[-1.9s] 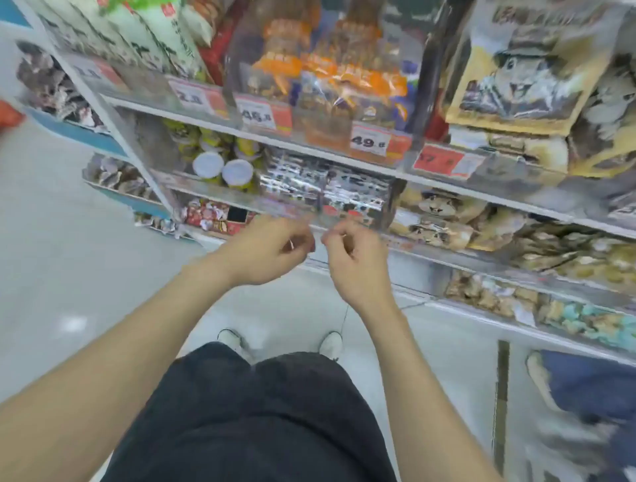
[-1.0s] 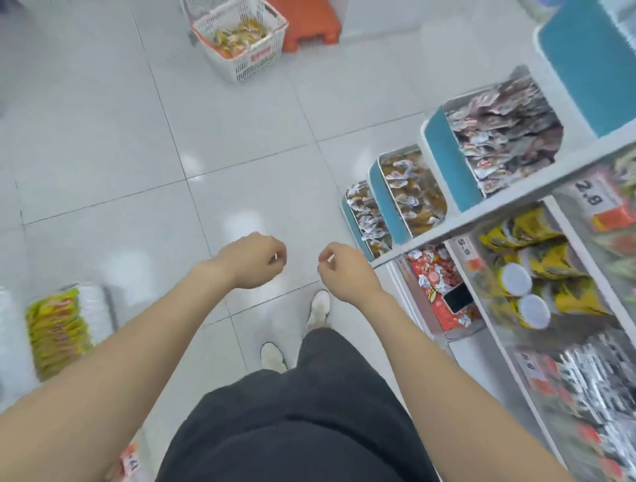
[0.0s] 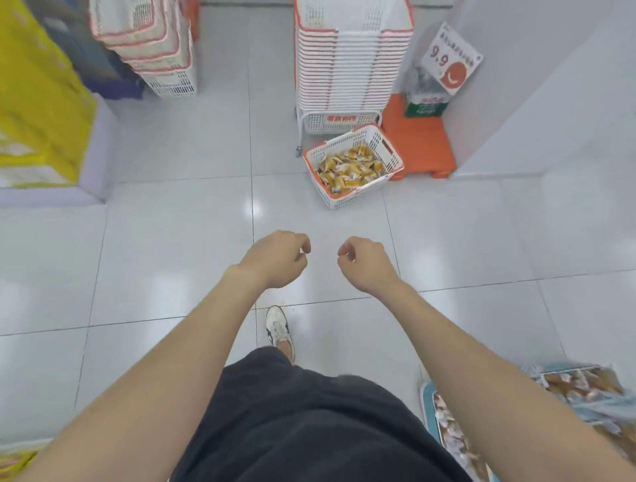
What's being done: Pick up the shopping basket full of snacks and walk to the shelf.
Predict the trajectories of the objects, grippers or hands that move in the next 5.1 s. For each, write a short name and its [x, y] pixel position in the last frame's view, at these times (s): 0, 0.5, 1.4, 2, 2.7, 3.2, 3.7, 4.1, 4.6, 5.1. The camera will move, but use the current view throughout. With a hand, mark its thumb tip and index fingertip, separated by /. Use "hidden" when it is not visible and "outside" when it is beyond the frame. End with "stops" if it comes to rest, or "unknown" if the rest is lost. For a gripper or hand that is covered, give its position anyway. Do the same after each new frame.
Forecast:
white shopping basket with orange handles: [353, 166] [353, 166] [353, 166] [353, 166] [352, 162] [356, 154] [357, 143] [362, 148] [337, 238] [336, 421]
left hand: [298, 254]/[306, 253] [313, 116]/[319, 120] [312, 121]/[312, 128] [319, 161]/[314, 161] [365, 144]/[367, 146] [353, 128]/[359, 138] [362, 111]/[368, 125] [380, 108]/[374, 128] [366, 211]/[363, 219] [392, 421]/[384, 431]
right hand: [346, 257]/[341, 256] [352, 132]/[348, 132] [341, 120]/[341, 125] [343, 156]/[343, 160] [390, 149]/[397, 148] [363, 141]/[360, 151] [378, 126]/[364, 138] [383, 134]/[373, 137] [339, 247]/[337, 240] outside/[338, 475]

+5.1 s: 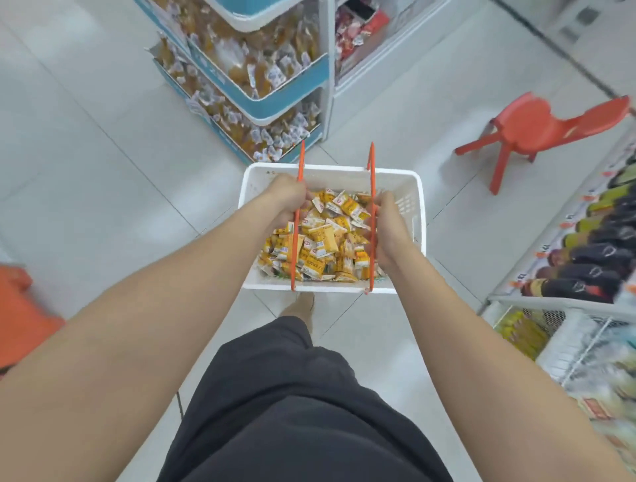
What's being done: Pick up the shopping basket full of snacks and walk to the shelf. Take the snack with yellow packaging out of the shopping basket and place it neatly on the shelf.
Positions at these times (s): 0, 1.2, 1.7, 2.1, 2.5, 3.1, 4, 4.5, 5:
white shopping basket with orange handles: [333, 230] outside outside outside [470, 19] [444, 77] [427, 99] [422, 94] [407, 98]
left hand: [301, 190]/[312, 192] outside outside outside outside [461, 31]/[464, 37] [456, 38]/[454, 45] [443, 56]/[435, 55] [422, 73]/[414, 67]
right hand: [377, 198]/[363, 208] outside outside outside outside [486, 10]/[490, 16] [466, 24]/[467, 18] [489, 29]/[480, 28] [474, 41]/[469, 41]

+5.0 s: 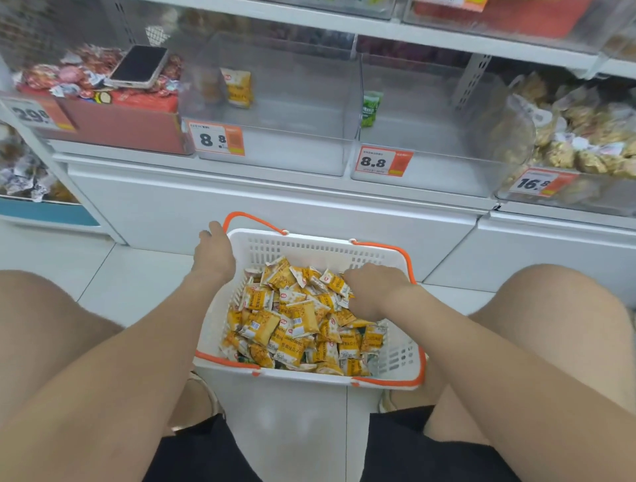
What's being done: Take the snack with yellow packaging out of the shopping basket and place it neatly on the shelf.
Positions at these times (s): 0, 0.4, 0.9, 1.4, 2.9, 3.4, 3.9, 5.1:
white shopping basket with orange handles: [310, 310] [288, 305] stops
yellow snack packet: hidden hidden hidden [287, 186] [237, 98] [232, 87] [233, 81] [233, 81]
left hand: [221, 260]/[216, 239] [273, 288]/[272, 283] [300, 307]/[298, 300] [274, 194]/[285, 194] [230, 136]/[229, 135] [230, 138]/[226, 139] [226, 127]/[229, 108] [241, 228]/[236, 229]
right hand: [354, 295]/[352, 288] [350, 277]/[341, 275] [309, 246]/[302, 247] [288, 194]/[300, 192] [242, 101]/[249, 88] [240, 98]/[254, 82] [255, 97]/[248, 101] [264, 254]/[266, 258]

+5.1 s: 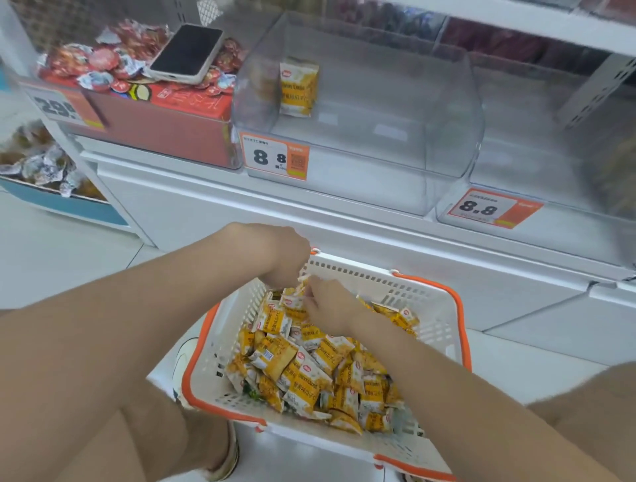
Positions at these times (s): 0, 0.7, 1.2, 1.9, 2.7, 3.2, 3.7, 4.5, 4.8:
yellow snack packet: [300, 291] [311, 138] [315, 88] [293, 86] [294, 92] stops
yellow snack packet: hidden hidden hidden hidden hidden hidden hidden [323, 222] [327, 172]
left hand: [293, 274]/[284, 271] [316, 168]/[304, 137] [292, 113]/[276, 92] [263, 139]/[281, 129] [276, 151]/[279, 135] [282, 345]/[281, 349] [289, 368]/[297, 361] [346, 195]/[324, 201] [308, 136]/[312, 155]
right hand: [311, 298]/[313, 303] [322, 136]/[330, 141] [316, 93]/[323, 93] [296, 106]/[305, 96] [296, 114]/[314, 137] [341, 350]/[342, 354] [336, 345]/[341, 348] [324, 223]/[331, 228] [329, 181]/[332, 180]

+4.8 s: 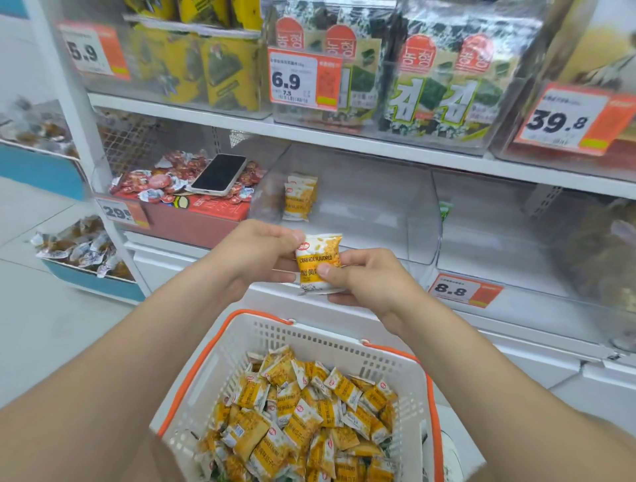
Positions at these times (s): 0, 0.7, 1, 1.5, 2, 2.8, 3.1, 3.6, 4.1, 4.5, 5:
yellow snack packet: [318, 262] [318, 198] [297, 212] [294, 202] [296, 207] stops
yellow snack packet: hidden hidden hidden hidden hidden hidden hidden [298, 383] [325, 292] [324, 279] [312, 259]
left hand: [303, 238]/[306, 250] [261, 236]/[284, 232] [269, 235]/[286, 232] [275, 233]/[282, 238] [274, 230]/[277, 225] [264, 411]/[272, 424] [240, 440]/[273, 417] [282, 411]/[290, 412] [320, 270]/[318, 288] [301, 257]/[310, 266] [285, 224]/[299, 227]
right hand: [318, 271]/[321, 269] [309, 194]/[324, 207] [286, 215]/[304, 212] [294, 213]/[302, 206] [310, 212]/[299, 210] [321, 378]/[321, 385] [318, 393]/[316, 397] [320, 375]/[300, 372] [317, 302]/[324, 279] [317, 278]/[324, 270] [306, 265]/[317, 257]

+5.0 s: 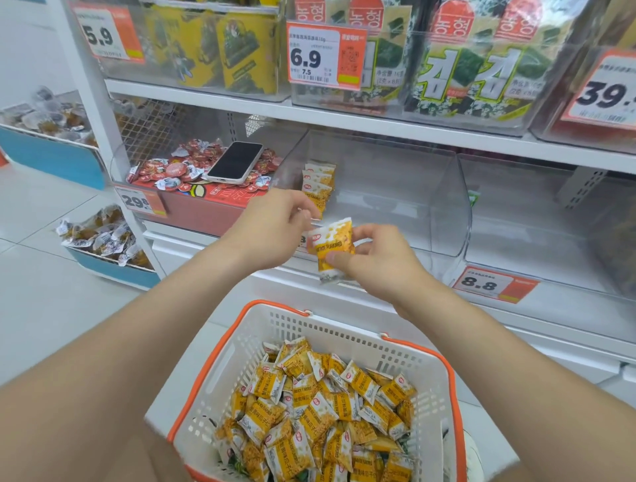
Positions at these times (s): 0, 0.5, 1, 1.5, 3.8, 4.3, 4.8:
yellow snack packet: [333, 248] [331, 206] [308, 200] [308, 197] [310, 205] stops
yellow snack packet: hidden hidden hidden hidden [348, 368] [345, 286] [333, 193]
left hand: [304, 212]/[319, 216] [285, 226]/[306, 223] [286, 223]/[303, 225] [287, 226]/[300, 221] [347, 353]/[343, 347] [346, 250]/[338, 260] [284, 206]/[287, 194]
right hand: [326, 256]/[337, 247] [323, 211]/[336, 206] [311, 201]/[325, 191] [307, 200]/[315, 200] [370, 375]/[379, 355] [345, 292]/[349, 291] [324, 201]/[329, 198]

